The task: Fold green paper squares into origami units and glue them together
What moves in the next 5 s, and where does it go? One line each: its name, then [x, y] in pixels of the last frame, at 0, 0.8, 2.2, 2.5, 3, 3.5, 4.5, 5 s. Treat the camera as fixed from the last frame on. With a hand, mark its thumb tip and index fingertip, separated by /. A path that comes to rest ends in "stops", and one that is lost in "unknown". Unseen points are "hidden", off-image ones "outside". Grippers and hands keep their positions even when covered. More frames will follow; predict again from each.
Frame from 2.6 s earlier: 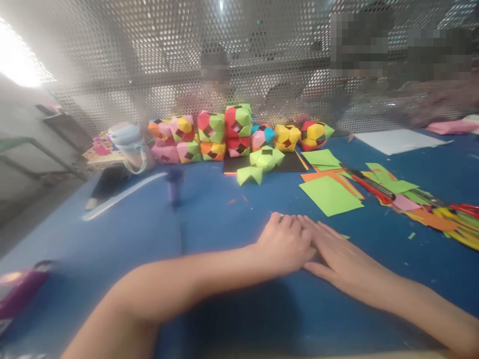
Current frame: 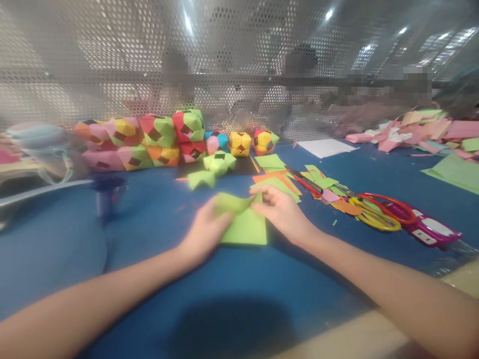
green origami paper square: [245, 222] [243, 220] [244, 236] [241, 235] [246, 230] [244, 233] stops
left hand: [235, 214]/[237, 204] [235, 213]/[236, 204] [242, 219]/[243, 219] [239, 214]/[240, 217] [242, 218]/[244, 217] [238, 219]/[246, 220] [237, 218]/[246, 221] [245, 219]/[244, 218]
right hand: [252, 205]/[250, 196] [250, 207]/[247, 205] [250, 215]/[248, 222] [246, 214]/[249, 222] [248, 211]/[250, 217] [250, 215]/[245, 220] [252, 221]/[243, 225] [253, 224]/[240, 220]

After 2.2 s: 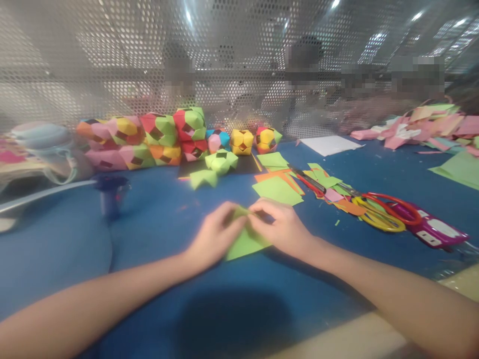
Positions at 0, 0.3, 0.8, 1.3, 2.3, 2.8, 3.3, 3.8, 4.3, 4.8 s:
green origami paper square: [245, 236] [243, 235] [248, 230] [246, 233] [246, 231] [243, 232] [247, 229] stops
left hand: [244, 219]/[245, 219] [241, 214]/[241, 217] [244, 218]/[246, 217] [240, 219]/[248, 220] [239, 218]/[248, 221] [247, 219]/[245, 218] [246, 216]/[249, 212] [246, 213]/[252, 213] [248, 215]/[247, 221] [245, 213]/[244, 220]

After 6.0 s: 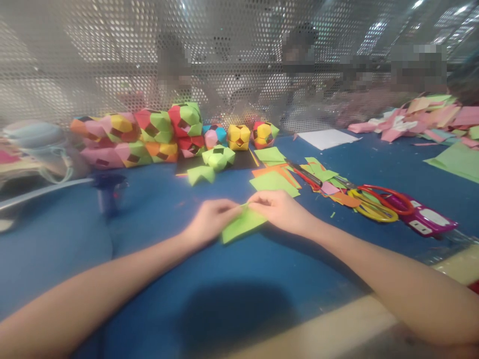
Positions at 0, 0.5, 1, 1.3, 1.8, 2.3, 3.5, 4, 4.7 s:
green origami paper square: [243, 223] [243, 225] [245, 228] [245, 229] [245, 234] [247, 224] [245, 237] [246, 225] [243, 223]
left hand: [243, 210]/[242, 216] [243, 211]/[242, 216] [244, 210]/[246, 216] [244, 213]/[245, 220] [240, 221]/[245, 222] [243, 211]/[250, 210] [242, 222]/[244, 224] [239, 212]/[236, 213] [233, 212]/[234, 211]
right hand: [251, 205]/[249, 212] [250, 209]/[247, 213] [250, 208]/[248, 217] [249, 208]/[248, 217] [247, 214]/[245, 221] [253, 203]/[250, 211] [249, 220]/[246, 226] [248, 205]/[248, 209] [246, 211]/[253, 214]

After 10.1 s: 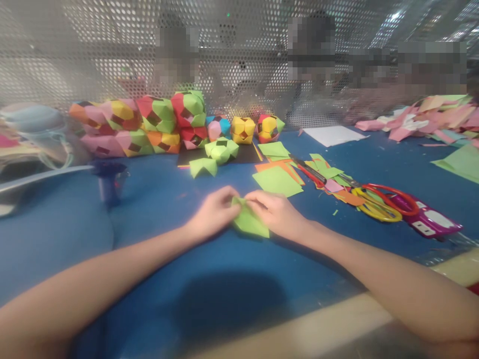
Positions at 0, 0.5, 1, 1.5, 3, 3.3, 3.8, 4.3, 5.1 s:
green origami paper square: [249, 219] [248, 219] [248, 219] [248, 217] [248, 218] [249, 219] [249, 219] [247, 213] [246, 210]
left hand: [240, 207]/[239, 205] [244, 202]/[239, 206] [246, 201]/[243, 205] [244, 200]/[244, 203] [238, 198]/[248, 200] [242, 201]/[247, 204] [241, 205]/[242, 207] [236, 203]/[238, 206] [237, 204]/[236, 205]

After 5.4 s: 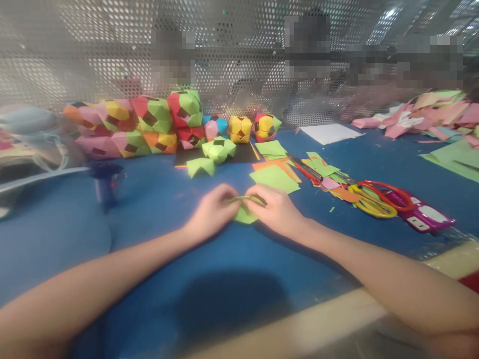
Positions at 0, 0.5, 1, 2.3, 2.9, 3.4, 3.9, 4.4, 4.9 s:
left hand: [238, 203]/[237, 204] [237, 203]/[231, 203] [237, 202]/[237, 205] [240, 204]/[239, 206] [239, 203]/[240, 204] [240, 202]/[242, 200] [242, 204]/[248, 199] [242, 208]/[249, 195] [241, 207]/[246, 194]

